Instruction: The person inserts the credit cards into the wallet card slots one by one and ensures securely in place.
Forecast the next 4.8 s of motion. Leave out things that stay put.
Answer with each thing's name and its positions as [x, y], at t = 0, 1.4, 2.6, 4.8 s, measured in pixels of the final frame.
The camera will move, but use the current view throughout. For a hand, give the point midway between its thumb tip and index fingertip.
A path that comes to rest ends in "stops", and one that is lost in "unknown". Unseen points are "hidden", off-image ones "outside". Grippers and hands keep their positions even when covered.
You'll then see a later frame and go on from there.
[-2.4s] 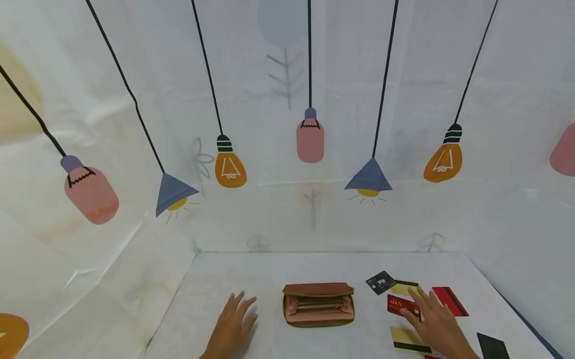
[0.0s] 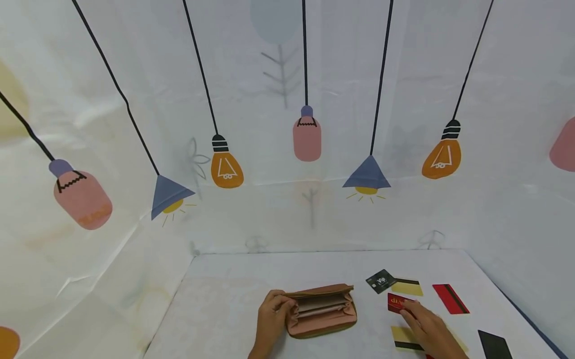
tan zip-around wallet: [321, 310] [314, 294] [315, 295] [330, 302]
right hand: [404, 315] [417, 319] outside unknown

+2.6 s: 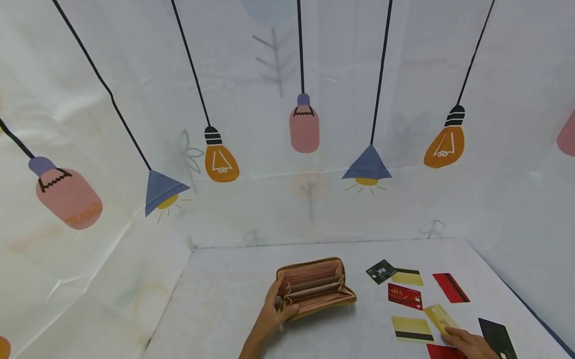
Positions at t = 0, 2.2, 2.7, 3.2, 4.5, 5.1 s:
tan zip-around wallet: [314, 288] [330, 295] stops
red card with black stripe: [445, 352] hidden hidden hidden [346, 279] [331, 270]
left hand: [290, 291] [301, 296] stops

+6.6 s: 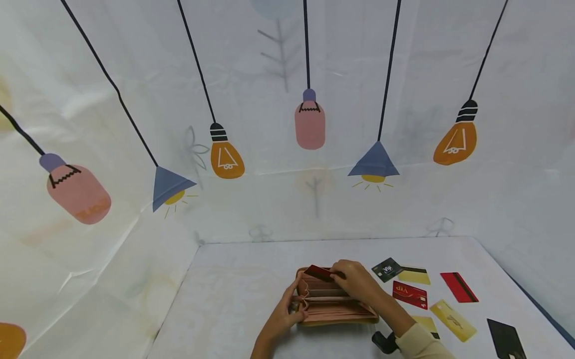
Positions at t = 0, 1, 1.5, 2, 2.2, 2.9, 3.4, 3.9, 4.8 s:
right hand: [331, 279] [324, 276] [323, 278] [324, 279] [323, 280] [321, 284] stops

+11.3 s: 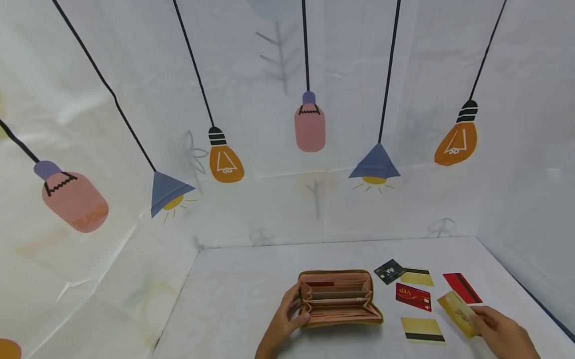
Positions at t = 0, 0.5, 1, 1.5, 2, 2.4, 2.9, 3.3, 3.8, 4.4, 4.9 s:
gold VIP card: [460, 314] [454, 313] [437, 304] [414, 293] [390, 283] [376, 280] [359, 279] [351, 277] stops
right hand: [478, 322] [470, 319] [452, 311] [429, 300] [402, 290] [389, 286] [370, 284] [361, 282] stops

